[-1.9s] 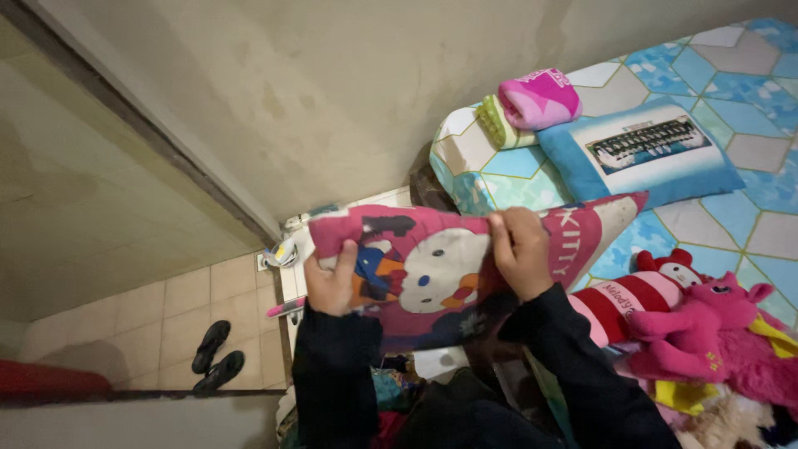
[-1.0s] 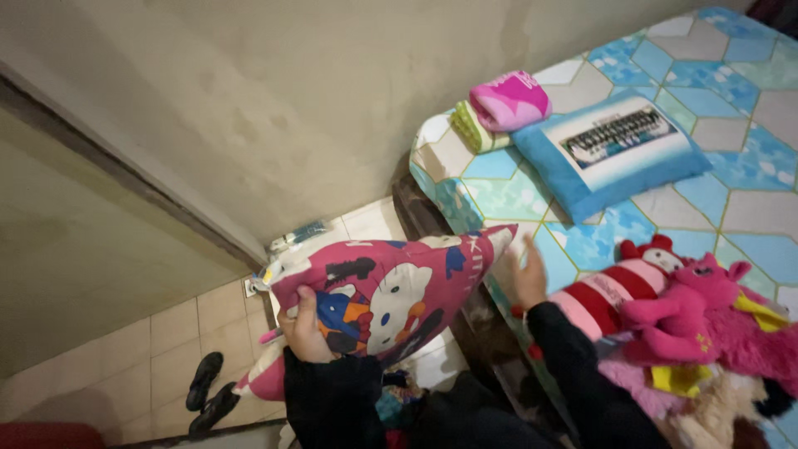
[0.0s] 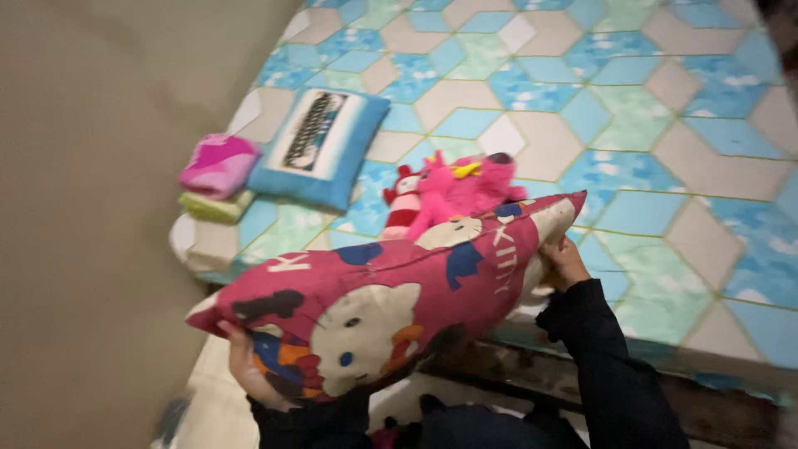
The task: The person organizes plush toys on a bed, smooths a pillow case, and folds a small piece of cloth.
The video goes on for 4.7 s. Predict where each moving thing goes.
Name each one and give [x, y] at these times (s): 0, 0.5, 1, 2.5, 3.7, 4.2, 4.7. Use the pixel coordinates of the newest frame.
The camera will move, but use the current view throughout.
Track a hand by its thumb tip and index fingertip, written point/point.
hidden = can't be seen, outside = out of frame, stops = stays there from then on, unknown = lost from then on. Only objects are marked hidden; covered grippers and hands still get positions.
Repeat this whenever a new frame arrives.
pink Hello Kitty pillow: [393, 299] [708, 226] [718, 216] outside stops
left hand: [223, 326]/[259, 293] [467, 202]/[483, 196] [560, 166]/[540, 150] outside outside outside outside
right hand: [540, 242]/[538, 228] outside outside outside outside outside outside

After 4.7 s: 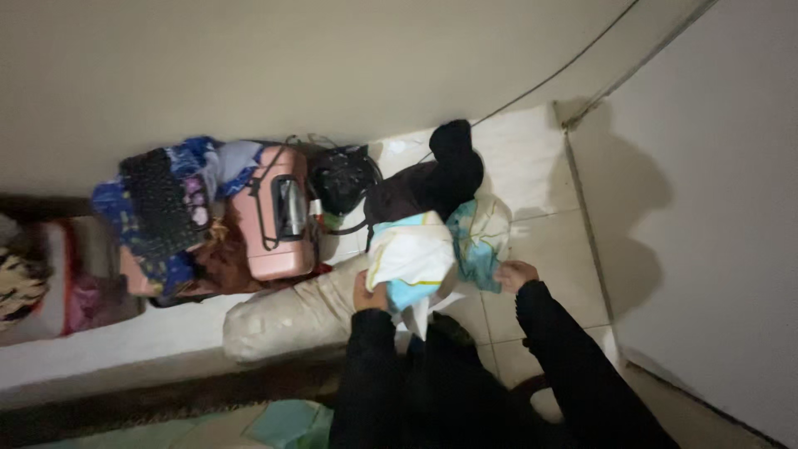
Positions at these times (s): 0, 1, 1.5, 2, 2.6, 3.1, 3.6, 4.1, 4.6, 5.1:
blue geometric-patterned pillowcase: [411, 259] [388, 241] [387, 267] [314, 367] [314, 367] [362, 310] [386, 281] [394, 268] [414, 336] outside
blue geometric-patterned cloth cover: [481, 237] [477, 237] [476, 262] [486, 233] [439, 259] [397, 368] [470, 290] [455, 253] [481, 246] [481, 246]
left hand: [381, 276]/[376, 267] [382, 264]/[377, 244] [393, 283]/[380, 269] [421, 302]/[424, 293] [324, 315]/[328, 297] [335, 318]/[349, 298] [376, 291]/[368, 291] [399, 289]/[383, 277] [380, 299]/[383, 291] outside
right hand: [496, 260]/[494, 262] [473, 262]/[476, 266] [498, 251]/[493, 245] [524, 140]/[490, 153] [502, 157]/[479, 162] [414, 362]/[409, 297] [510, 271]/[511, 254] [468, 284]/[468, 268] [419, 292]/[411, 266] [225, 443]/[192, 446]

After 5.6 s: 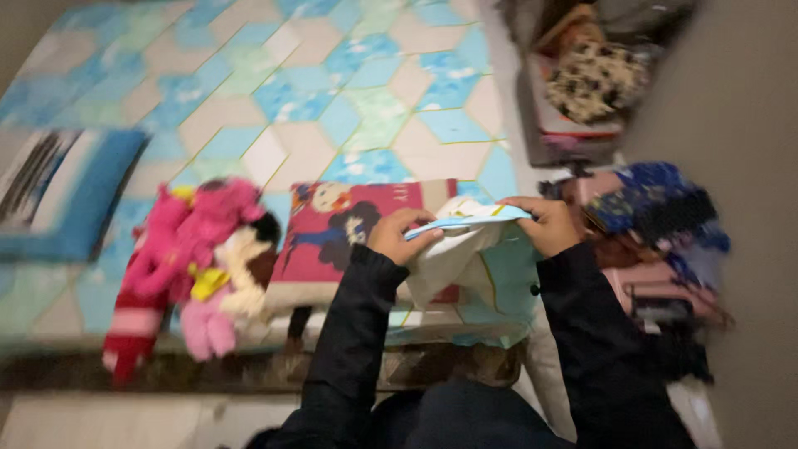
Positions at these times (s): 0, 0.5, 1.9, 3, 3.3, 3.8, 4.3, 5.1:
blue geometric-patterned pillowcase: [471, 256] [353, 248] [152, 262] [222, 292] [230, 293] [120, 143] [225, 267] [240, 255]
left hand: [439, 240]/[434, 226] [243, 255]/[249, 236] outside [137, 387]/[129, 396] [95, 335]/[103, 329] outside [102, 305]/[112, 310] [191, 315]/[155, 277]
right hand: [517, 215]/[505, 201] [400, 207]/[373, 186] [272, 180]/[260, 162] [281, 225]/[287, 220] [282, 215]/[298, 212] [187, 161]/[197, 167] [285, 237]/[285, 226] [282, 233]/[276, 227]

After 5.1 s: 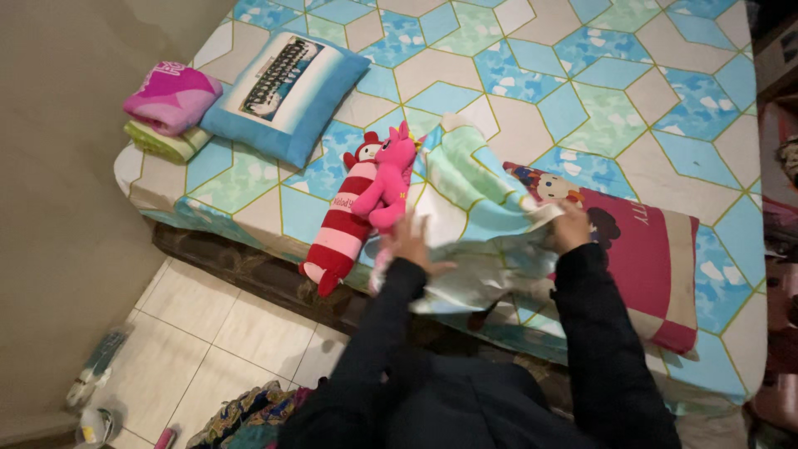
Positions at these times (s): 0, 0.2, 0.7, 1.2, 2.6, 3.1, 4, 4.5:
blue geometric-patterned pillowcase: [474, 218] [466, 199] [472, 268] [432, 240] [282, 240] [331, 230] [382, 206] [382, 220]
left hand: [450, 266]/[426, 217] [473, 239]/[476, 215] [432, 235]/[439, 223] [359, 220]/[363, 202] [170, 293]/[154, 290] [192, 253]/[194, 246] [262, 208]/[267, 201] [260, 210]/[262, 201]
right hand: [550, 215]/[544, 206] [490, 238]/[491, 218] [522, 213]/[511, 198] [492, 205]/[471, 186] [366, 152]/[356, 136] [415, 143]/[413, 138] [480, 146]/[480, 138] [482, 194]/[481, 178]

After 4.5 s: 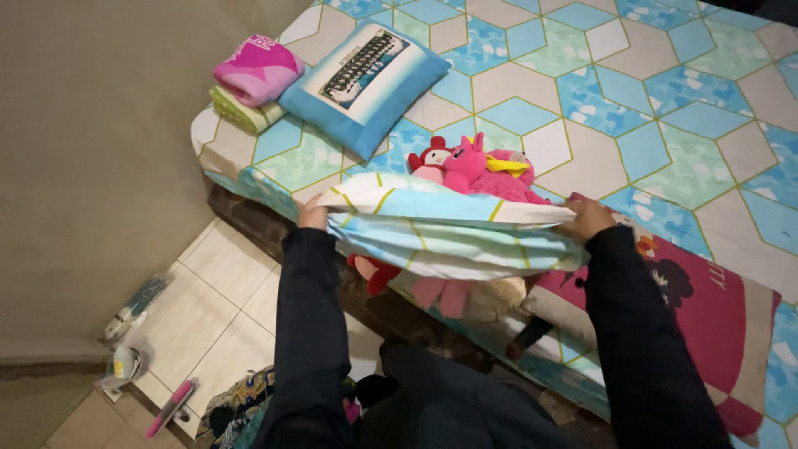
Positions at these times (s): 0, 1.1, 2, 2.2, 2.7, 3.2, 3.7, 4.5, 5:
pink Hello Kitty pillow: [680, 312] [680, 312] [680, 312] [680, 312] [680, 312] [680, 312] [680, 312] [671, 261] [555, 273]
blue geometric-patterned pillowcase: [449, 227] [469, 247] [443, 252] [463, 256] [479, 248] [483, 259] [466, 265] [466, 223] [401, 193]
left hand: [331, 194]/[334, 185] [366, 252]/[361, 239] [343, 241]/[346, 238] [363, 254]/[363, 241] [385, 232]/[382, 212] [408, 221]/[404, 213] [402, 241]/[392, 234] [415, 152]/[406, 147] [368, 129]/[354, 122]
right hand: [559, 222]/[560, 204] [563, 218]/[574, 208] [548, 244]/[554, 217] [579, 223]/[578, 215] [589, 229]/[593, 222] [580, 259]/[610, 228] [562, 298]/[564, 275] [760, 263]/[740, 235] [620, 253]/[600, 223]

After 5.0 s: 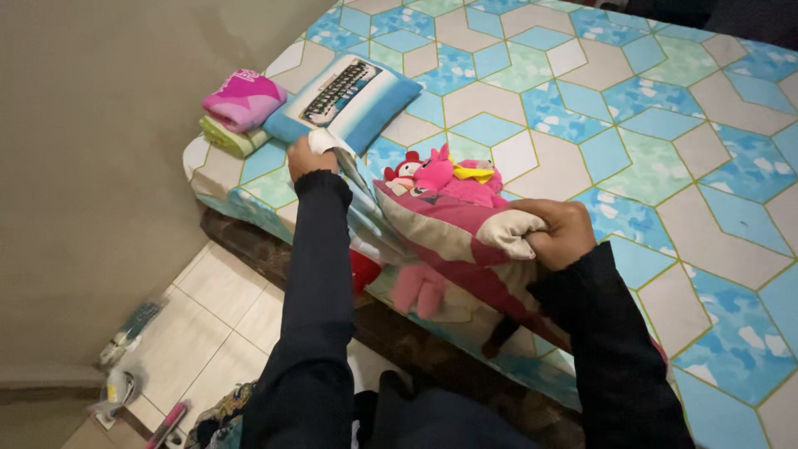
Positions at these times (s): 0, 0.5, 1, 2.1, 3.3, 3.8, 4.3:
pink Hello Kitty pillow: [480, 256] [497, 262] [444, 225] [471, 257] [609, 277] [607, 287] [613, 282]
blue geometric-patterned pillowcase: [359, 200] [330, 209] [370, 114] [505, 112] [687, 216] [680, 227] [701, 212]
left hand: [325, 143]/[312, 138] [296, 139]/[281, 141] [379, 137]/[359, 116] [439, 193]/[429, 155] [553, 193]/[541, 175] [551, 208]/[543, 201] [578, 213]/[569, 196]
right hand: [531, 233]/[511, 208] [562, 248]/[540, 217] [482, 183]/[476, 156] [560, 209]/[578, 190] [743, 276]/[777, 274] [753, 276]/[772, 269] [649, 259]/[737, 236]

